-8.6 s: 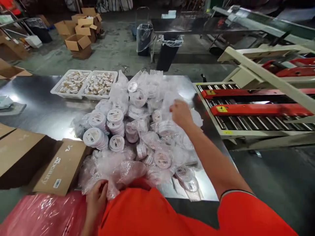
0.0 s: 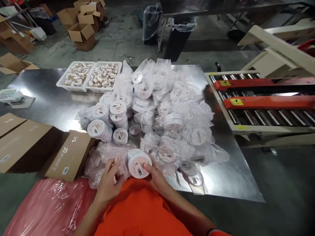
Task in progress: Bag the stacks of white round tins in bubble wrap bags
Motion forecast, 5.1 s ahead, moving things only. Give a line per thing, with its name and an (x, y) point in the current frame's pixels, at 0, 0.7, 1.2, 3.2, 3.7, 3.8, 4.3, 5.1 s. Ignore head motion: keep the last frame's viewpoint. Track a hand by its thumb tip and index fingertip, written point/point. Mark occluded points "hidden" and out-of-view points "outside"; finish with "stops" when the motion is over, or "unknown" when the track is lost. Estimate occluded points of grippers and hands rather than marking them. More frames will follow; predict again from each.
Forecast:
stack of white round tins: (138, 164) (135, 162) (133, 173) (165, 134) stops
bubble wrap bag: (114, 159) (124, 164) (128, 165) (164, 132) stops
stack of white round tins: (120, 137) (120, 137) (120, 137) hidden (122, 139) (121, 138) (121, 139) (131, 177)
bubble wrap bag: hidden hidden hidden (112, 157) (102, 163) (108, 162) (118, 162) (115, 157)
left hand: (119, 171)/(122, 158) (133, 173)/(140, 167) (122, 162)/(121, 156) (114, 164)/(109, 174) (99, 164)/(98, 169) (107, 161)/(105, 166) (122, 150)/(120, 155) (127, 170)/(125, 171)
right hand: (143, 164)/(141, 156) (134, 168)/(138, 154) (136, 165)/(139, 167) unknown

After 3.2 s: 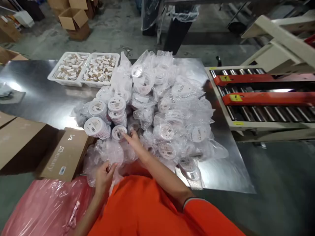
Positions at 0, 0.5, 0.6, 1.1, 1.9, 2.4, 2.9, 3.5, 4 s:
stack of white round tins: hidden (120, 136) (120, 136) (120, 136) (132, 178) (134, 169) (138, 169) (134, 167) (133, 163)
bubble wrap bag: (111, 156) (100, 163) (107, 161) (118, 161) (114, 158) (116, 154) (117, 155) (127, 164) (130, 163)
left hand: (114, 163)/(108, 173) (97, 164)/(97, 169) (106, 160)/(104, 166) (121, 149)/(119, 154) (127, 170)/(125, 171) (124, 171)/(124, 169) (126, 173)/(129, 172) (126, 166)/(125, 177) (120, 165)/(121, 173)

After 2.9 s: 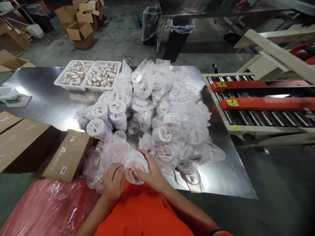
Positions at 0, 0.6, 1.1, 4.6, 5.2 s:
stack of white round tins: (136, 168) (132, 166) (130, 163) (155, 113) (155, 113)
bubble wrap bag: (117, 154) (125, 163) (127, 163) (157, 113) (157, 113)
stack of white round tins: hidden hidden hidden (140, 151) (128, 160)
left hand: (125, 172)/(127, 172) (125, 165)/(124, 175) (119, 163)/(120, 172) (97, 156)/(98, 154) (104, 167)/(105, 169)
right hand: (134, 171)/(139, 150) (137, 161)/(137, 155) (146, 157)/(140, 159) (143, 153)/(140, 150) (133, 161)/(132, 156)

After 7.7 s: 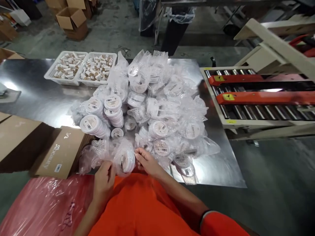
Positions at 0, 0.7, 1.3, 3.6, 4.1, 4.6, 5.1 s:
stack of white round tins: (127, 161) (134, 159) (132, 160) hidden hidden hidden hidden
bubble wrap bag: (124, 157) (130, 158) (130, 156) hidden hidden hidden hidden
bubble wrap bag: hidden hidden hidden (120, 158) (123, 155) (114, 156) (112, 157)
left hand: (113, 164)/(113, 171) (116, 163)/(115, 169) (135, 161)/(133, 169) unknown
right hand: (134, 154)/(137, 158) (145, 152)/(146, 155) (131, 170)/(131, 154) (127, 153)/(129, 159) (130, 150)/(130, 146) (127, 155)/(132, 148) (125, 151)/(126, 151)

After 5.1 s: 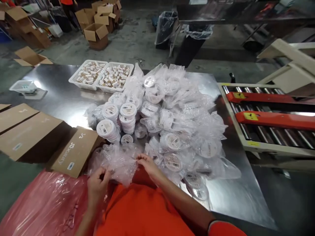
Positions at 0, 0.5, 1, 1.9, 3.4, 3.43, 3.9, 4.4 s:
stack of white round tins: (128, 111) (127, 112) (129, 116) (140, 169) (136, 179) (137, 178) (142, 187) (215, 123)
bubble wrap bag: (123, 165) (129, 159) (136, 144) (126, 156) (135, 170) (135, 169) (141, 181) (213, 117)
left hand: (109, 169)/(104, 180) (126, 162)/(122, 168) (134, 130)/(132, 135) (131, 168)/(130, 168) (128, 165)/(125, 175) (128, 166)/(125, 176) (138, 168)/(135, 177) (120, 175)/(122, 175)
right hand: (136, 160)/(136, 160) (127, 110)/(130, 110) (129, 116)/(130, 112) (147, 175)/(142, 163) (143, 167)/(143, 173) (144, 166)/(144, 171) (143, 176)/(141, 173) (217, 116)/(209, 115)

